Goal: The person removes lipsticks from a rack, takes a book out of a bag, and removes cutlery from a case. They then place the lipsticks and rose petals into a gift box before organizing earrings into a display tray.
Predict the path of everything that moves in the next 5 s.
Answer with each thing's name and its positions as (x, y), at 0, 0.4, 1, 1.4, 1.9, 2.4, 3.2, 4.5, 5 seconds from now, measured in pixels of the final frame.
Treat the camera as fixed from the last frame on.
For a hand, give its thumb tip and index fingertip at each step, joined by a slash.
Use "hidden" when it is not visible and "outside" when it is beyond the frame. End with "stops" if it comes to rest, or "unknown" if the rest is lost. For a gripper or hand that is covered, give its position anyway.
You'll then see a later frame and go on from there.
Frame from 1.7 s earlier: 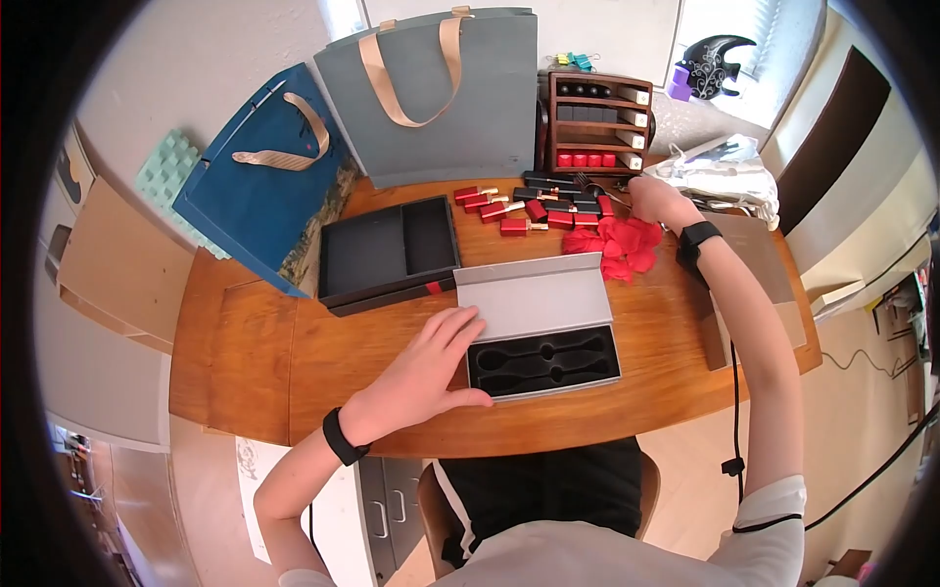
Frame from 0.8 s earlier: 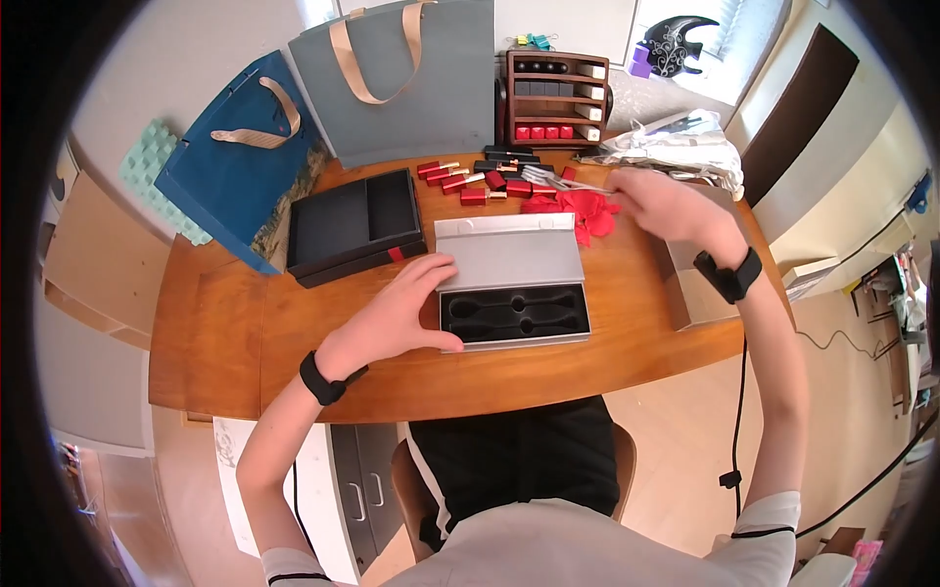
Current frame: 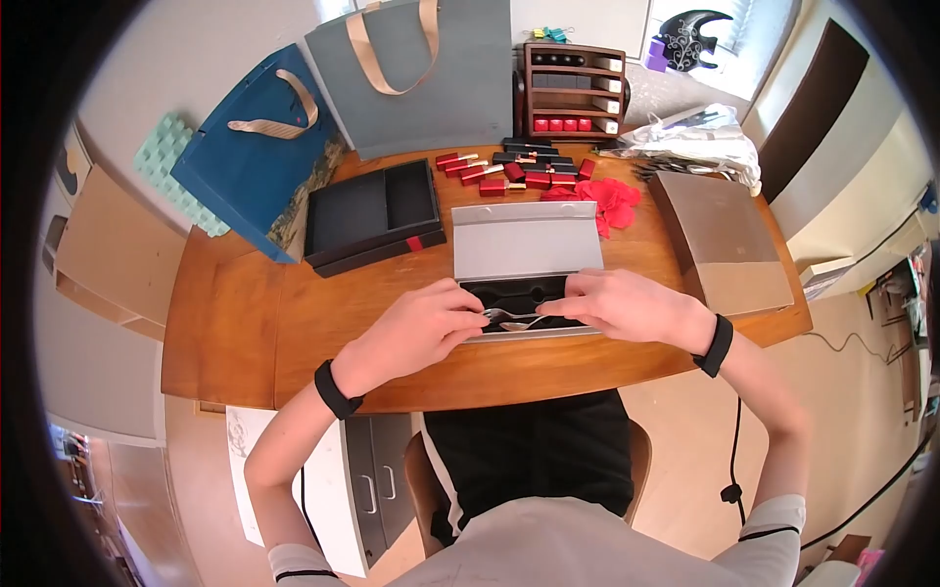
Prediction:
silver spoon: (549, 317) (552, 316) (551, 292) (549, 300) (566, 307) (580, 312) (529, 286) (535, 295) (532, 300)
left hand: (476, 333)/(483, 323) (482, 332)/(490, 322) (496, 326)/(499, 313) (495, 335)/(495, 321) (490, 339)/(482, 330) (493, 337)/(483, 325) (498, 313)/(508, 288) (466, 324)/(483, 317) (457, 318)/(466, 319)
right hand: (582, 316)/(543, 309) (577, 316)/(552, 312) (566, 297)/(555, 302) (560, 304)/(553, 305) (586, 322)/(582, 312) (595, 323)/(593, 314) (549, 286)/(545, 279) (594, 295)/(580, 286) (592, 306)/(580, 300)

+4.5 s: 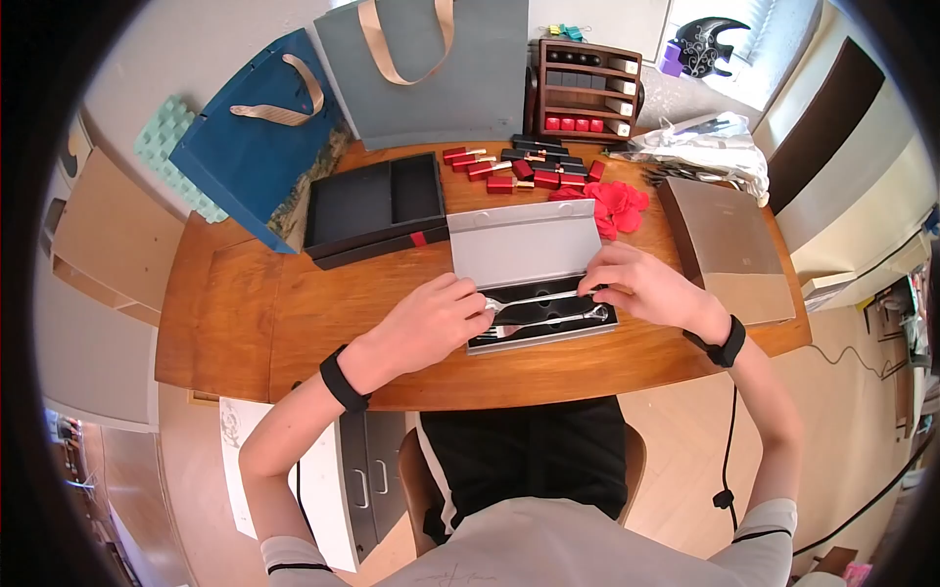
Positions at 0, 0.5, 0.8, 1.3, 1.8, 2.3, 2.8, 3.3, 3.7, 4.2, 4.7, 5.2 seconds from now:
silver cutlery case: (532, 285) (532, 285) (532, 285) (532, 285) (531, 285) (531, 280) (539, 310) (546, 315) (520, 318) (463, 345) stops
black gift box: (374, 208) (374, 208) (374, 208) (374, 208) (374, 208) (374, 208) (374, 208) (374, 208) (374, 208) (374, 208) (429, 219) (430, 220)
left hand: (469, 324)/(486, 318) (460, 318)/(469, 319) (496, 334)/(508, 322) (522, 359)/(538, 333) (495, 360)/(524, 322) (426, 331)/(458, 315) (453, 289)/(490, 276) (522, 355)/(545, 305) (486, 352)/(522, 314) (428, 390)/(463, 341) (430, 386)/(471, 324) (426, 383)/(466, 317)
right hand: (600, 300)/(586, 290) (597, 312)/(586, 304) (598, 310)/(586, 303) (593, 326)/(587, 300) (589, 253)/(595, 227) (590, 208)/(594, 202) (630, 332)/(631, 316) (618, 353)/(623, 340) (566, 277)/(574, 267) (441, 238)/(438, 218) (499, 257)/(508, 243) (500, 256)/(507, 242)

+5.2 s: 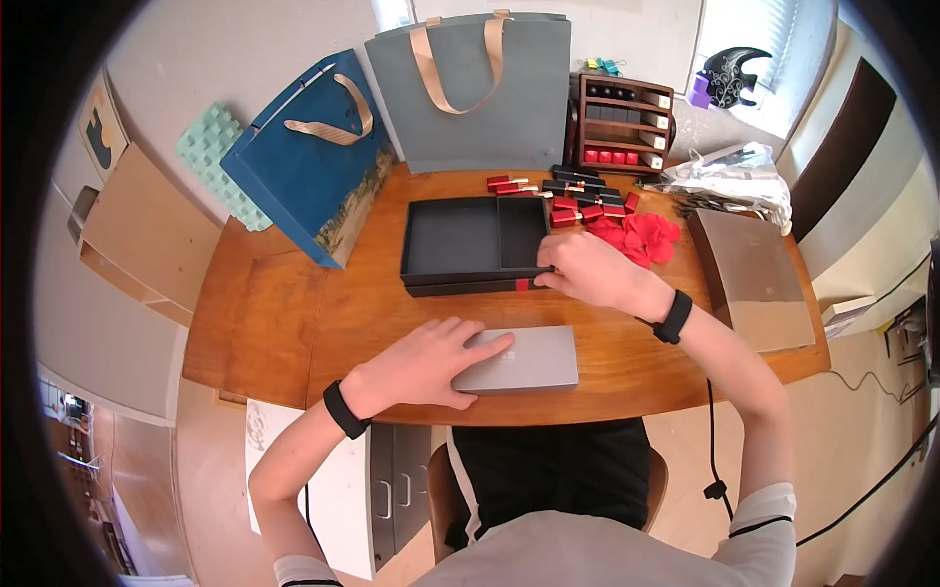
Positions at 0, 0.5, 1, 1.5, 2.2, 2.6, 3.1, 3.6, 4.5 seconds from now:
silver cutlery case: (508, 360) (509, 346) (494, 315) (419, 326) (401, 306) (370, 297) stops
black gift box: (476, 245) (442, 237) (439, 229) stops
red and gold lipstick: (529, 198) (529, 198) (529, 198) (529, 198) (529, 198) (529, 198) (529, 198) (528, 197) (551, 184)
left hand: (469, 398)/(511, 338) (470, 386)/(508, 323) (450, 356)/(481, 289) (387, 363)/(403, 292) (474, 350)/(514, 323) (446, 335)/(477, 316) (454, 316)/(474, 299) (509, 267)/(522, 250) (546, 194)/(545, 173)
right hand: (543, 282)/(549, 270) (518, 279)/(496, 229) (547, 291)/(539, 259) (532, 320)/(527, 279) (682, 278)/(683, 243) (697, 278)/(700, 249) (565, 216)/(569, 199) (545, 196)/(540, 191) (572, 195)/(572, 183)

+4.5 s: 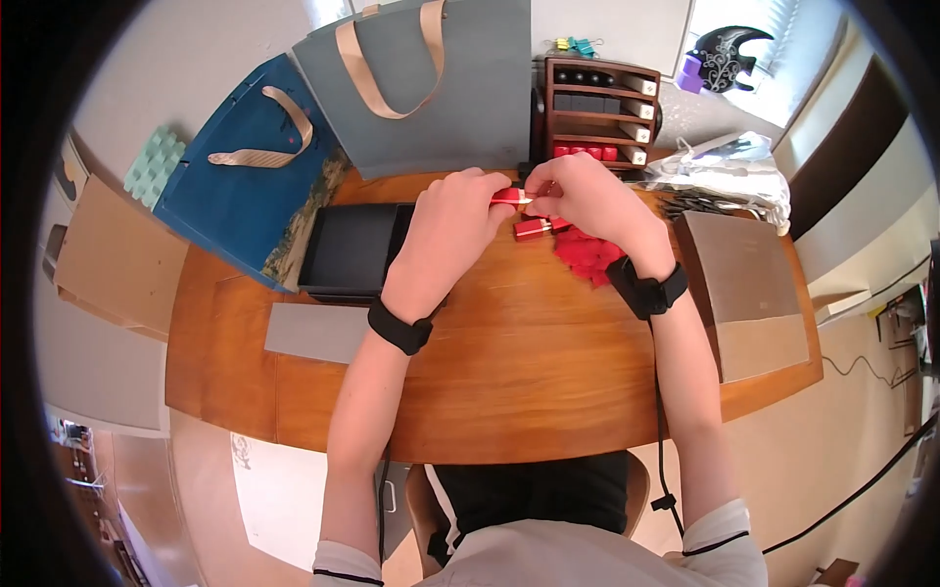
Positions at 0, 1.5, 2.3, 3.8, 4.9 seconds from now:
red and gold lipstick: (510, 197) (486, 228) (472, 213) (487, 204) (541, 194)
red lipstick cap: hidden (532, 209) (537, 186) (513, 193) (564, 184)
left hand: (503, 211)/(502, 185) (483, 239)/(473, 226) (474, 224)/(460, 210) (500, 214)/(490, 194) (530, 237)/(523, 186)
right hand: (535, 209)/(536, 193) (528, 213)/(539, 203) (540, 196)/(529, 168) (526, 210)/(523, 184) (579, 179)/(592, 178)

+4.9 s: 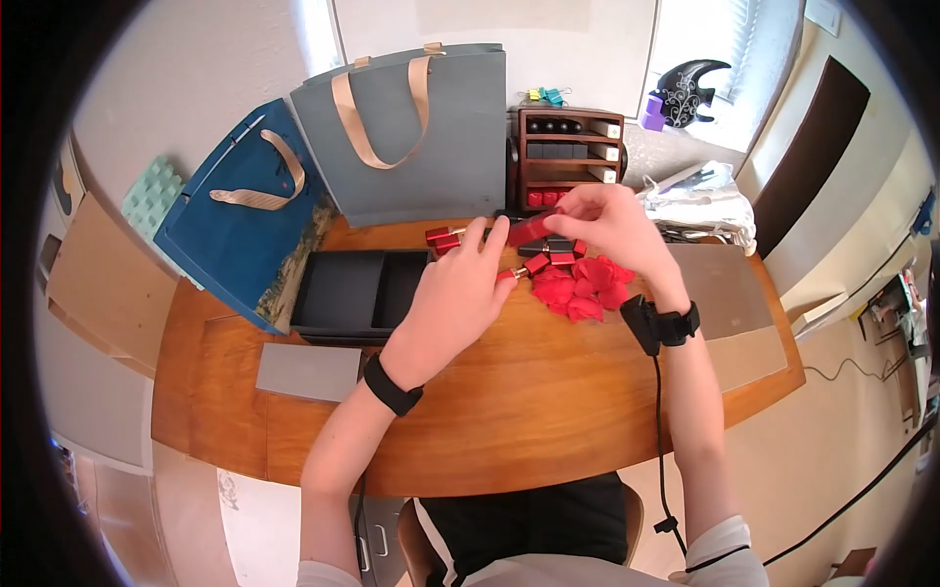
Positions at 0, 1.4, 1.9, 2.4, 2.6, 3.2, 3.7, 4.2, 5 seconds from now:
red and gold lipstick: (517, 236) (536, 175) stops
red and gold lipstick: (511, 276) (515, 295) (516, 292) (514, 267) (499, 257) (466, 243) (469, 249) (472, 249) (477, 252)
red lipstick cap: (538, 226) (539, 176) stops
red lipstick cap: (538, 263) (538, 263) (538, 263) (537, 262) (528, 264) (514, 226) (495, 245) stops
left hand: (509, 276)/(501, 230) (496, 324)/(501, 315) (500, 323)/(509, 302) (489, 289)/(497, 268) (482, 280)/(484, 254) (453, 258)/(461, 236) (470, 263)/(470, 239) (480, 261)/(472, 239) (479, 263)/(474, 241)
right hand: (551, 221)/(563, 219) (542, 182)/(548, 173) (548, 190)/(552, 177) (527, 270)/(542, 254) (522, 280)/(532, 261) (507, 237)/(499, 211) (498, 256)/(487, 230) (501, 256)/(487, 232) (491, 256)/(492, 237)

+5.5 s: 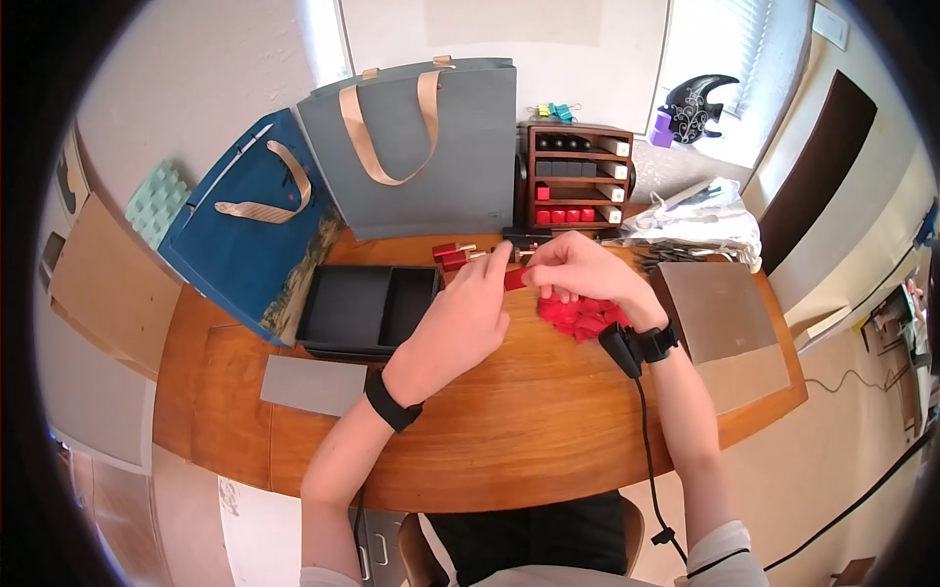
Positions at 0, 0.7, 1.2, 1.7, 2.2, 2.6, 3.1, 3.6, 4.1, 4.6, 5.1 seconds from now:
red and gold lipstick: (508, 282) (574, 201) (556, 192) stops
red and gold lipstick: (463, 260) (463, 260) (463, 260) (463, 260) (469, 256) (470, 262) (494, 255) (509, 251) (498, 257) stops
red lipstick cap: (521, 277) (581, 201) (556, 194) stops
red lipstick cap: (588, 261) (588, 261) (588, 261) (588, 261) (584, 258) (588, 252) (584, 247) (547, 244) (531, 245) (514, 253) (508, 244)
left hand: (502, 294)/(507, 243) (522, 333)/(518, 325) (500, 326)/(494, 317) (498, 314)/(493, 305) (464, 270)/(464, 261) (459, 275)/(464, 256) (485, 260)/(482, 249) (502, 262)/(498, 248) (492, 267)/(489, 252) (503, 271)/(497, 249) (501, 264)/(492, 244)
right hand: (529, 277)/(536, 291) (570, 201)/(589, 207) (551, 197)/(566, 198) (592, 253)/(604, 249) (577, 268)/(588, 255) (582, 261)/(593, 247) (583, 268)/(590, 242) (553, 264)/(546, 235) (539, 260)/(528, 234) (524, 267)/(510, 239) (518, 257)/(519, 243)

